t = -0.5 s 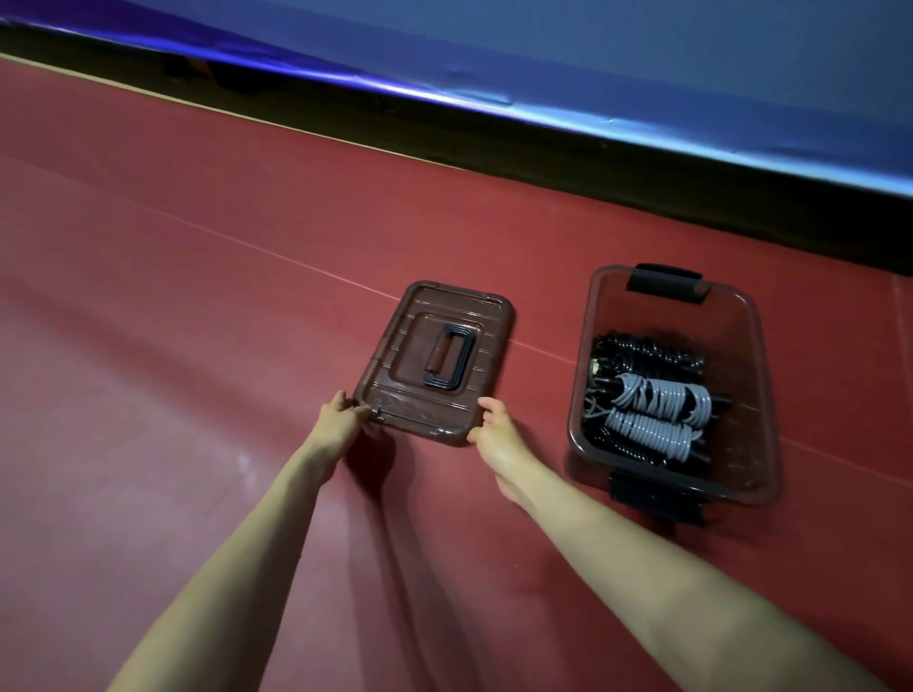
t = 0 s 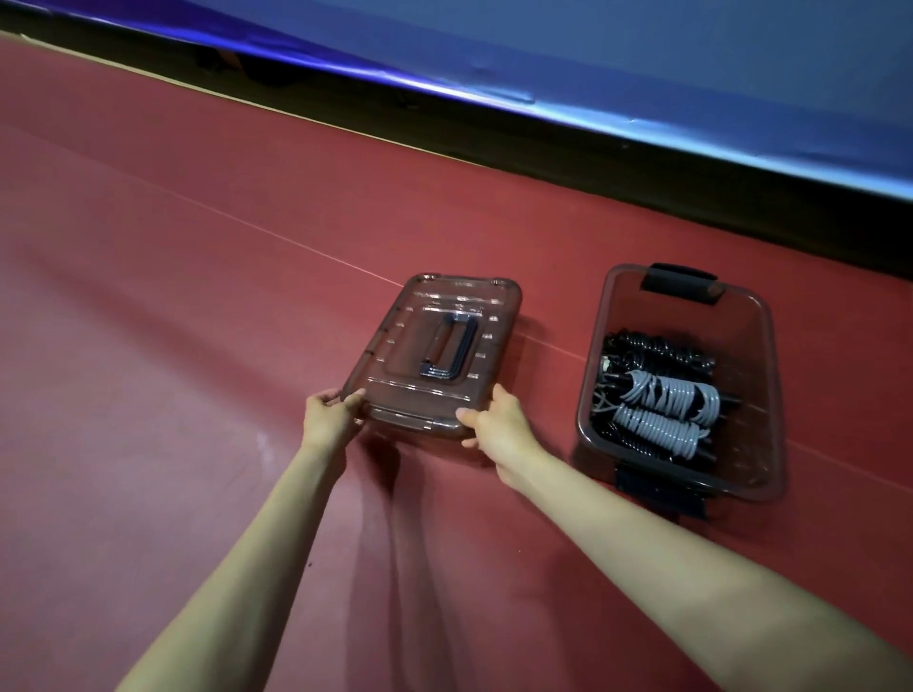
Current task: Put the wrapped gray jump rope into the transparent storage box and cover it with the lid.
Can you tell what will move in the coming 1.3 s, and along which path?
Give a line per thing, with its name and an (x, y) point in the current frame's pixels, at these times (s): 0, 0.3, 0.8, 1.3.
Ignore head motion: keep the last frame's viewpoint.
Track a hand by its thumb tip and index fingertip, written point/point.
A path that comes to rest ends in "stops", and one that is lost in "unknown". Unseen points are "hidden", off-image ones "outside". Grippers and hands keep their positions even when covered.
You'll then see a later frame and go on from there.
translucent brown lid with black handle: (434, 354) (513, 274) (693, 364) (694, 372)
left hand: (361, 396)/(354, 400) (433, 361)/(427, 348) (603, 409)/(592, 405) (613, 421)/(589, 377)
right hand: (459, 416)/(473, 390) (574, 348)/(602, 302) (765, 437)/(797, 396) (767, 449)/(801, 403)

